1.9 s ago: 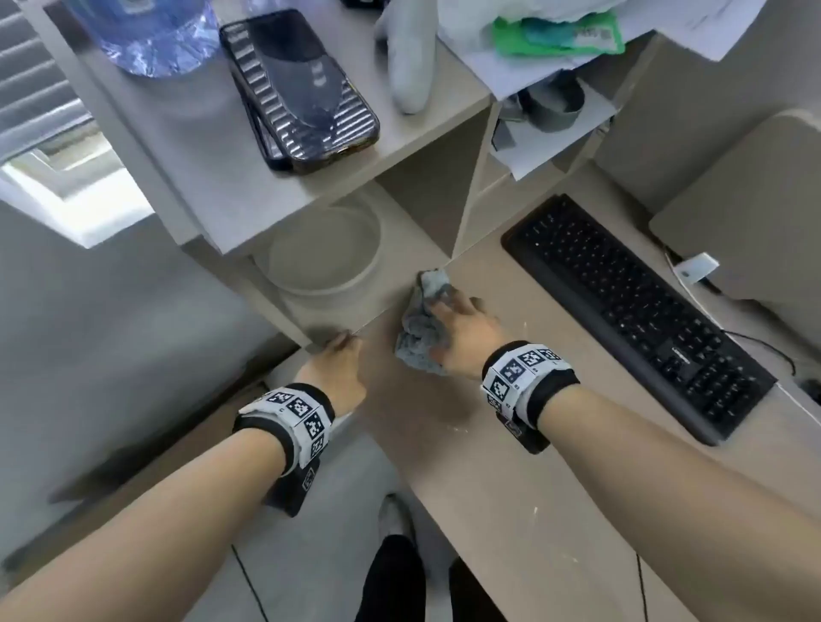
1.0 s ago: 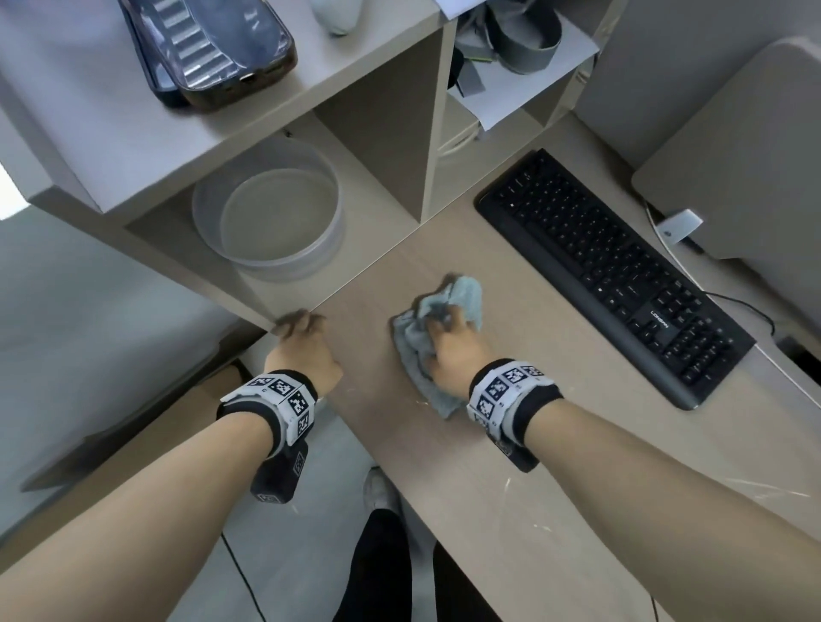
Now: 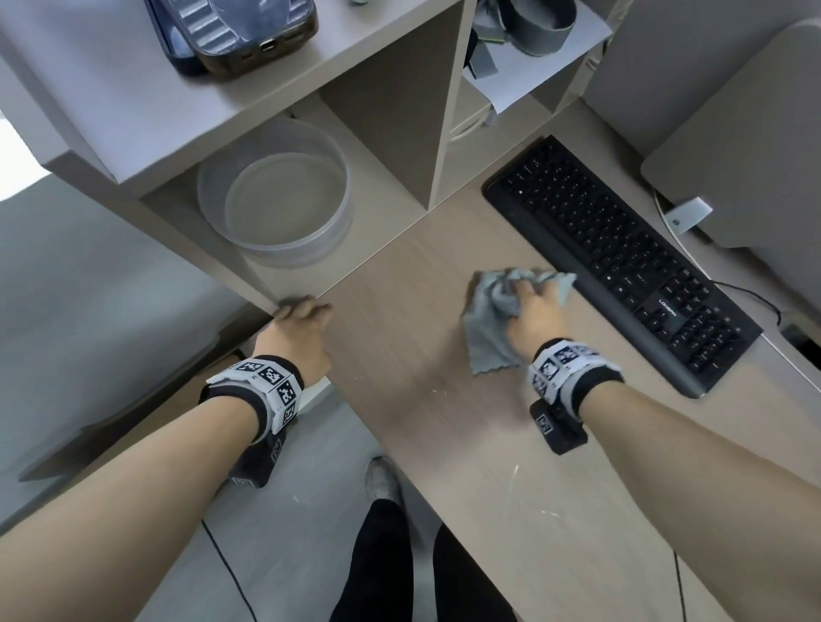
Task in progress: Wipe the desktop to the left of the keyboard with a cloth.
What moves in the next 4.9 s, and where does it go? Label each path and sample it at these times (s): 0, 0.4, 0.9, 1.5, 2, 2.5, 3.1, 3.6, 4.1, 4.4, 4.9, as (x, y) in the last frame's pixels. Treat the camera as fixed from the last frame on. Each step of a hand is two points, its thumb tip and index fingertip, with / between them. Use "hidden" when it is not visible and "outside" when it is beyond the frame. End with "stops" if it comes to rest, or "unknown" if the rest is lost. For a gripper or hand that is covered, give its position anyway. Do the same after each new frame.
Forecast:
light blue cloth: (500, 314) (410, 355) (357, 403) (398, 372) (368, 304) (484, 332) (464, 395) (474, 434) (450, 490) (544, 415) (453, 541)
left hand: (315, 353)/(329, 305) (314, 353)/(328, 303) (307, 352)/(323, 305) (308, 354)/(325, 307) (272, 371)/(300, 326) (308, 377)/(315, 340) (326, 429)/(337, 381) (350, 412)/(343, 369) (367, 419)/(359, 368) (362, 441)/(362, 385) (382, 484)/(387, 427)
right hand: (505, 298)/(510, 285) (429, 342)/(417, 309) (357, 409)/(349, 384) (403, 374)/(396, 346) (359, 332)/(340, 290) (495, 344)/(492, 305) (490, 406)/(476, 364) (498, 437)/(493, 400) (478, 497)/(460, 466) (584, 429)/(590, 393) (477, 559)/(466, 528)

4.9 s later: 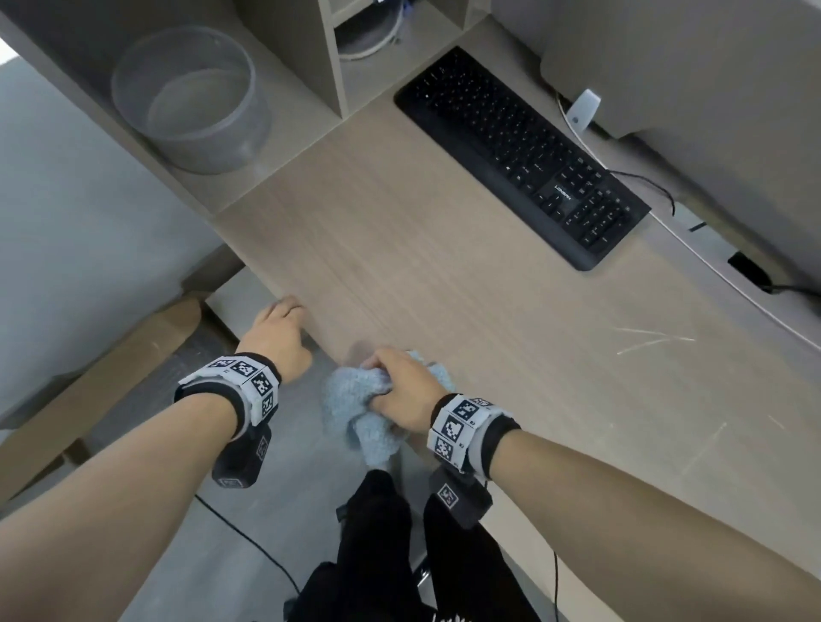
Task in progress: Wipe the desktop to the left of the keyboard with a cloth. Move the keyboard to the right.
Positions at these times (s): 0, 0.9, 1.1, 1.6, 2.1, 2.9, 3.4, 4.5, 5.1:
light blue cloth: (366, 404) (481, 349) (383, 392) (451, 300) (405, 296) (423, 241) stops
black keyboard: (521, 156) (521, 156) (521, 156) (521, 156) (521, 156) (518, 165) (509, 178) (700, 410) (723, 452)
left hand: (294, 352)/(304, 309) (285, 350)/(302, 312) (283, 347)/(302, 312) (281, 342)/(304, 308) (283, 312)/(301, 297) (405, 118)/(384, 103) (445, 76)/(423, 58) (748, 328)/(653, 300) (804, 402)/(725, 382)
right hand: (375, 403)/(365, 377) (503, 352)/(504, 323) (400, 394)/(397, 368) (460, 298)/(465, 274) (407, 289)/(424, 265) (572, 212)/(602, 226) (608, 208)/(623, 229) outside outside

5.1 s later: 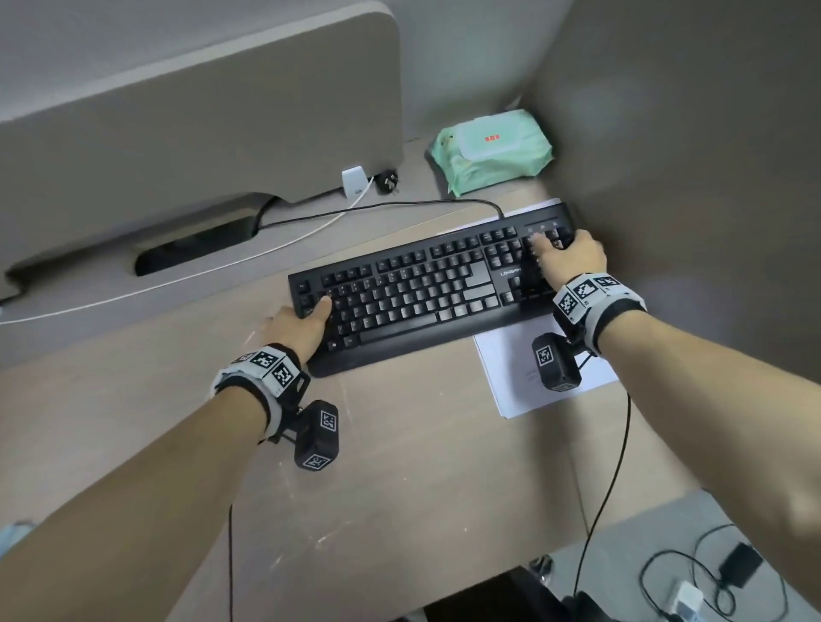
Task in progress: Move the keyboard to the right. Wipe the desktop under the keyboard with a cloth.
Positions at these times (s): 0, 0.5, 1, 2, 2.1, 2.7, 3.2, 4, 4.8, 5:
light blue cloth: (12, 535) (12, 535) (17, 587) (73, 419) (31, 462) (57, 454) (53, 377) outside outside outside
black keyboard: (432, 287) (464, 274) (452, 266) stops
left hand: (326, 292)/(308, 320) (212, 366)/(193, 359) outside outside outside outside outside outside outside outside
right hand: (535, 236)/(566, 245) (354, 292)/(377, 270) (31, 527)/(48, 485) (26, 484)/(49, 415) outside (47, 523)/(27, 482) (50, 432)/(19, 382) outside outside outside

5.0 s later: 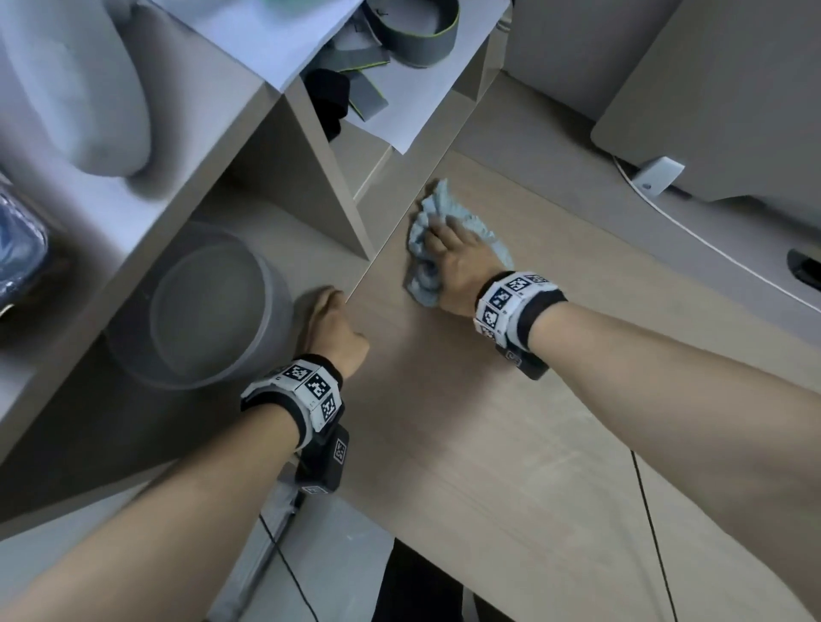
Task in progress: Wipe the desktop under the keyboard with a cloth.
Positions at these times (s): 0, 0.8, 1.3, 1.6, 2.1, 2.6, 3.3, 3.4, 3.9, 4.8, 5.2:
light blue cloth: (439, 239) (473, 326) (596, 250) (627, 252) (528, 215) (463, 197) (688, 266) (654, 289) (690, 376) (803, 419) (770, 428)
left hand: (342, 333)/(339, 299) (396, 328)/(393, 280) (457, 305)/(466, 259) (461, 302)/(465, 264) (444, 302)/(463, 261) (444, 308)/(464, 263) (470, 305)/(475, 265) (495, 315)/(505, 277) (574, 364)/(590, 318) (566, 368)/(597, 317) (559, 364)/(598, 320)
right hand: (421, 281)/(425, 233) (474, 383)/(458, 330) (549, 285)/(571, 239) (600, 299)/(608, 247) (516, 265)/(510, 215) (467, 245)/(448, 203) (644, 295)/(668, 254) (612, 324)/(633, 274) (659, 425)/(666, 363) (734, 448)/(775, 398) (748, 460)/(766, 420)

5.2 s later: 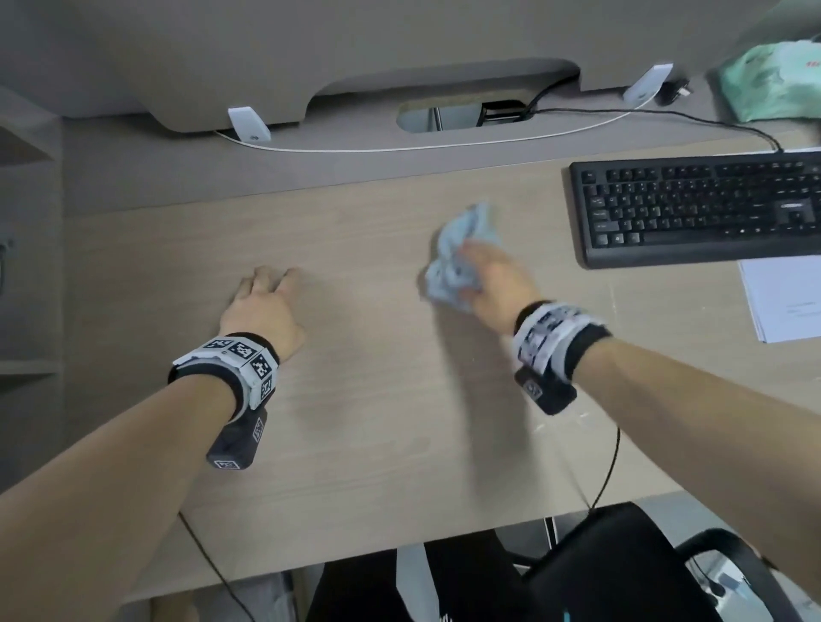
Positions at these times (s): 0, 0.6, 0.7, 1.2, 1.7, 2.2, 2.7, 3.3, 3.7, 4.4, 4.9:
light blue cloth: (457, 257) (448, 321) (500, 306) (485, 364) (372, 531) (349, 539) (283, 546) (333, 536) (581, 405) (632, 383) (533, 434)
left hand: (285, 329)/(294, 271) (293, 372)/(319, 330) (302, 376)/(328, 336) (304, 388)/(321, 338) (294, 468)/(310, 411) (279, 476)/(312, 412) (197, 504)/(221, 444) (202, 497)/(224, 435) (325, 476)/(349, 415) (382, 446)/(400, 390) (380, 450)/(400, 390)
right hand: (460, 290)/(454, 252) (456, 354)/(450, 320) (498, 334)/(495, 307) (491, 381)/(484, 350) (402, 581)/(377, 553) (370, 578)/(347, 550) (299, 599)/(271, 574) (349, 587)/(319, 551) (592, 410)/(595, 372) (626, 405)/(619, 377) (541, 448)/(534, 437)

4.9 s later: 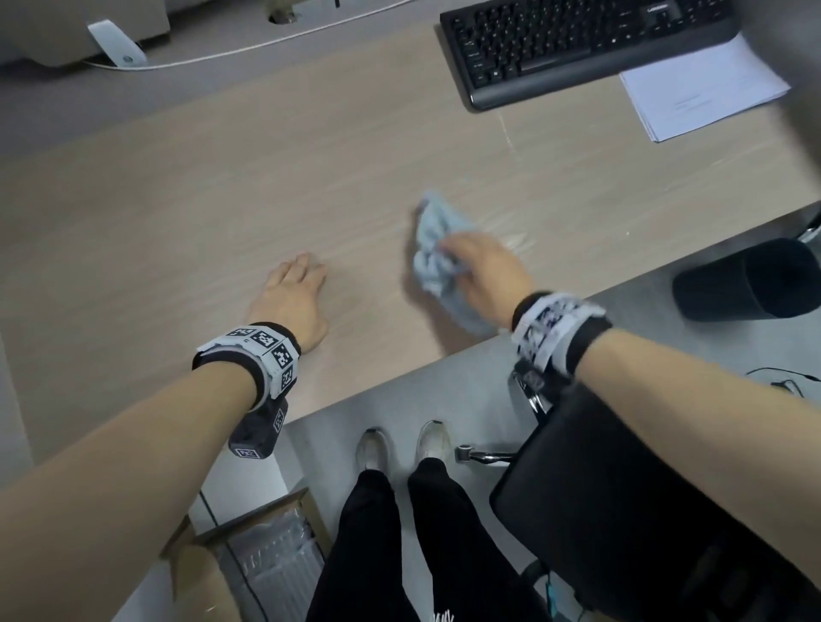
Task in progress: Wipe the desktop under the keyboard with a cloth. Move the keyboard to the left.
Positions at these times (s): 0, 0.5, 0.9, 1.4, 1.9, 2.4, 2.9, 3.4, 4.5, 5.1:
light blue cloth: (441, 257) (368, 368) (510, 254) (482, 269) (689, 248) (641, 231) (585, 205) (600, 184) (575, 187) (575, 187)
black keyboard: (590, 40) (590, 40) (590, 40) (590, 40) (590, 40) (590, 40) (590, 40) (590, 40) (584, 28) (470, 51)
left hand: (310, 315)/(320, 261) (307, 311)/(321, 259) (309, 313)/(322, 265) (352, 279)/(365, 239) (453, 236)/(468, 197) (462, 216)/(478, 188) (467, 199)/(478, 192) (457, 186)/(472, 187) (478, 33)/(473, 49) (346, 54)/(330, 94)
right hand: (451, 267)/(444, 260) (401, 411)/(368, 397) (505, 292)/(501, 278) (479, 276)/(472, 241) (720, 248)/(726, 236) (639, 234)/(642, 208) (571, 224)/(581, 192) (615, 164)/(627, 143) outside outside

